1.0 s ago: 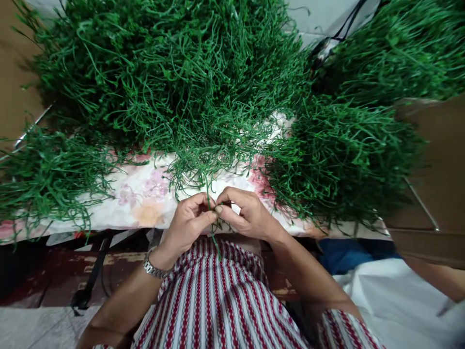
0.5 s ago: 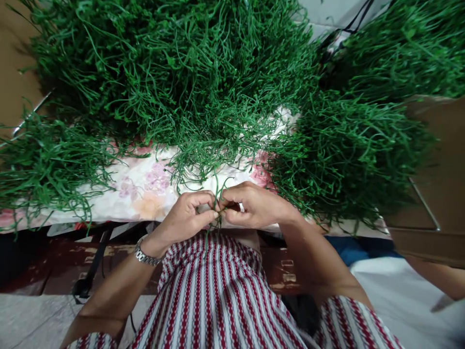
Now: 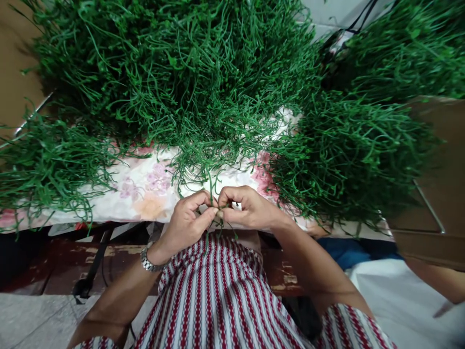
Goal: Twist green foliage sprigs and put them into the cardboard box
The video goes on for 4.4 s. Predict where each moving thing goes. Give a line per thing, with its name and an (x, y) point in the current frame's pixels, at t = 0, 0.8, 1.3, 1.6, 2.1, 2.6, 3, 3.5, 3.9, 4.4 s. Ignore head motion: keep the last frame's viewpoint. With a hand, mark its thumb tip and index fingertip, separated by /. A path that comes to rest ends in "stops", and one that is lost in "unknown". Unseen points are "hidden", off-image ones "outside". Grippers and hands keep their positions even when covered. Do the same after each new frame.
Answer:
long green foliage sprig: (213, 204) (217, 209) (212, 202) (215, 206) (204, 209) (201, 198) (206, 196) (209, 199) stops
left hand: (215, 208)/(213, 211) (213, 215)/(208, 220) (218, 203)/(214, 209) (218, 208)/(214, 212) (216, 209)/(211, 207) (212, 201)/(208, 198) (215, 197)/(211, 194) (221, 194)/(215, 191) (219, 197)/(217, 196) (218, 210)/(215, 208)
right hand: (219, 212)/(223, 212) (222, 217)/(226, 222) (217, 212)/(217, 208) (219, 214)/(228, 224) (230, 220)/(230, 226) outside/(464, 112) outside (215, 203)/(217, 205) (222, 204)/(224, 208) (222, 207)/(225, 211)

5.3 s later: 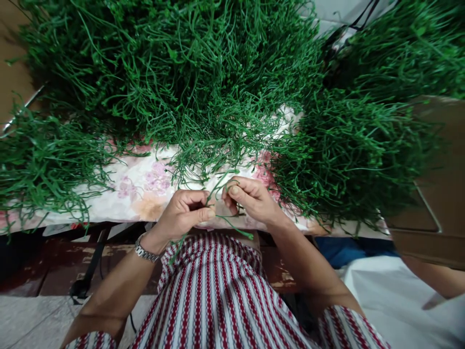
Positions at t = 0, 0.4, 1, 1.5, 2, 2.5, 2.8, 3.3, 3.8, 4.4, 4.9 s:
long green foliage sprig: (207, 202) (210, 205) (208, 193) (216, 202) (221, 203) (218, 201) (218, 208) (197, 198) (215, 198) (220, 198) (226, 205)
left hand: (218, 211)/(209, 217) (219, 211)/(207, 220) (220, 192)/(213, 197) (222, 200)/(221, 197) (226, 205)/(226, 203) (219, 209)/(224, 209) (225, 216)/(223, 214) (212, 195)/(209, 196) (224, 193)/(222, 194) (228, 193)/(226, 195) (235, 207)/(236, 207)
right hand: (229, 193)/(227, 204) (217, 219)/(227, 226) (217, 213)/(222, 214) (224, 209)/(226, 216) (221, 215)/(226, 220) (224, 214)/(228, 219) (226, 220)/(230, 226) (224, 222)/(224, 228) (226, 202)/(221, 208) (224, 205)/(221, 208) (232, 215)/(235, 224)

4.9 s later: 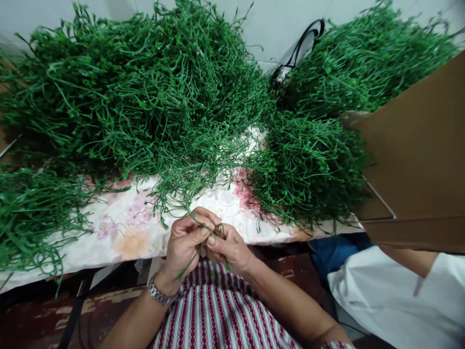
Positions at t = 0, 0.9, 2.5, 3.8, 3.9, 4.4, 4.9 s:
curly green foliage sprig: hidden hidden hidden (169, 212) (180, 216) (213, 225) (200, 219)
small tangle of green stems: hidden hidden hidden hidden hidden (164, 210) (147, 207)
left hand: (210, 228)/(211, 229) (190, 238)/(188, 248) unknown
right hand: (209, 237)/(216, 245) (361, 160)/(358, 154) (230, 177)/(222, 171) (222, 210)/(203, 194) (207, 224)/(197, 206) (223, 217)/(222, 222) (204, 218)/(203, 217)

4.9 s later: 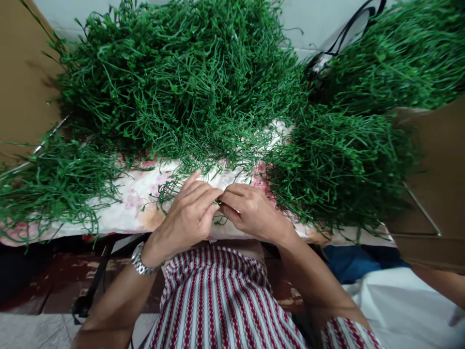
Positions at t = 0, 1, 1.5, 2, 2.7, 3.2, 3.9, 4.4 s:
curly green foliage sprig: (219, 204) (209, 204) (215, 213) (212, 223) (212, 214) (217, 215) (213, 228) hidden
left hand: (210, 204)/(223, 194) (197, 205)/(205, 202) (204, 211)/(217, 203) (203, 218)/(204, 228) (208, 211)/(210, 216) (211, 213)/(214, 221) (201, 222)/(205, 235) (197, 229)/(195, 245)
right hand: (222, 203)/(221, 203) (229, 213)/(224, 196) (215, 220)/(218, 216) (217, 222)/(217, 224) (217, 212)/(212, 210) (214, 220)/(211, 220) (216, 227)/(217, 233) (223, 245)/(231, 251)

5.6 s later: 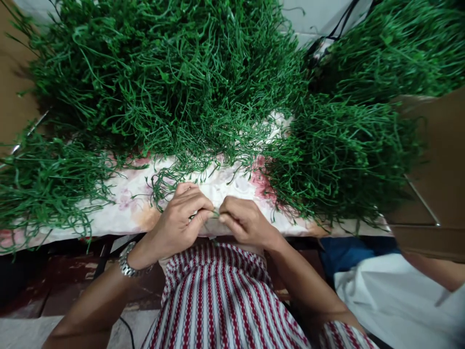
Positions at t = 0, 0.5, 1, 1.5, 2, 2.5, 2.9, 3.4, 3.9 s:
curly green foliage sprig: (216, 213) (224, 202) (220, 207) (216, 237) (208, 202) (211, 201) (212, 203) (209, 209) (208, 197)
left hand: (209, 208)/(209, 216) (217, 196)/(222, 195) (215, 210)/(218, 212) (207, 235)/(200, 249) (206, 203)/(202, 207) (211, 197)/(210, 200) (212, 198)/(210, 203) (209, 200)/(203, 208) (209, 191)/(205, 195)
right hand: (221, 217)/(225, 221) (219, 205)/(219, 211) (222, 210)/(221, 214) (215, 244)/(224, 243) (226, 196)/(224, 205) (209, 204)/(208, 203) (210, 207)/(209, 209) (211, 217)/(215, 222) (215, 195)/(211, 198)

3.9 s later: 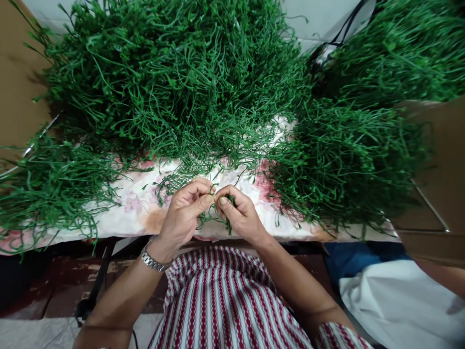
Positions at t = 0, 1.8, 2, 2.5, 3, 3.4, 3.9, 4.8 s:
curly green foliage sprig: (214, 201) (218, 192) (233, 188) (224, 196) (216, 200) (216, 206) (218, 225) (220, 244)
left hand: (215, 195)/(211, 199) (219, 186)/(218, 192) (237, 189)/(238, 188) (216, 200)/(220, 194) (209, 203)/(209, 209) (209, 210)/(207, 221) (217, 229)/(207, 241) (204, 243)/(195, 250)

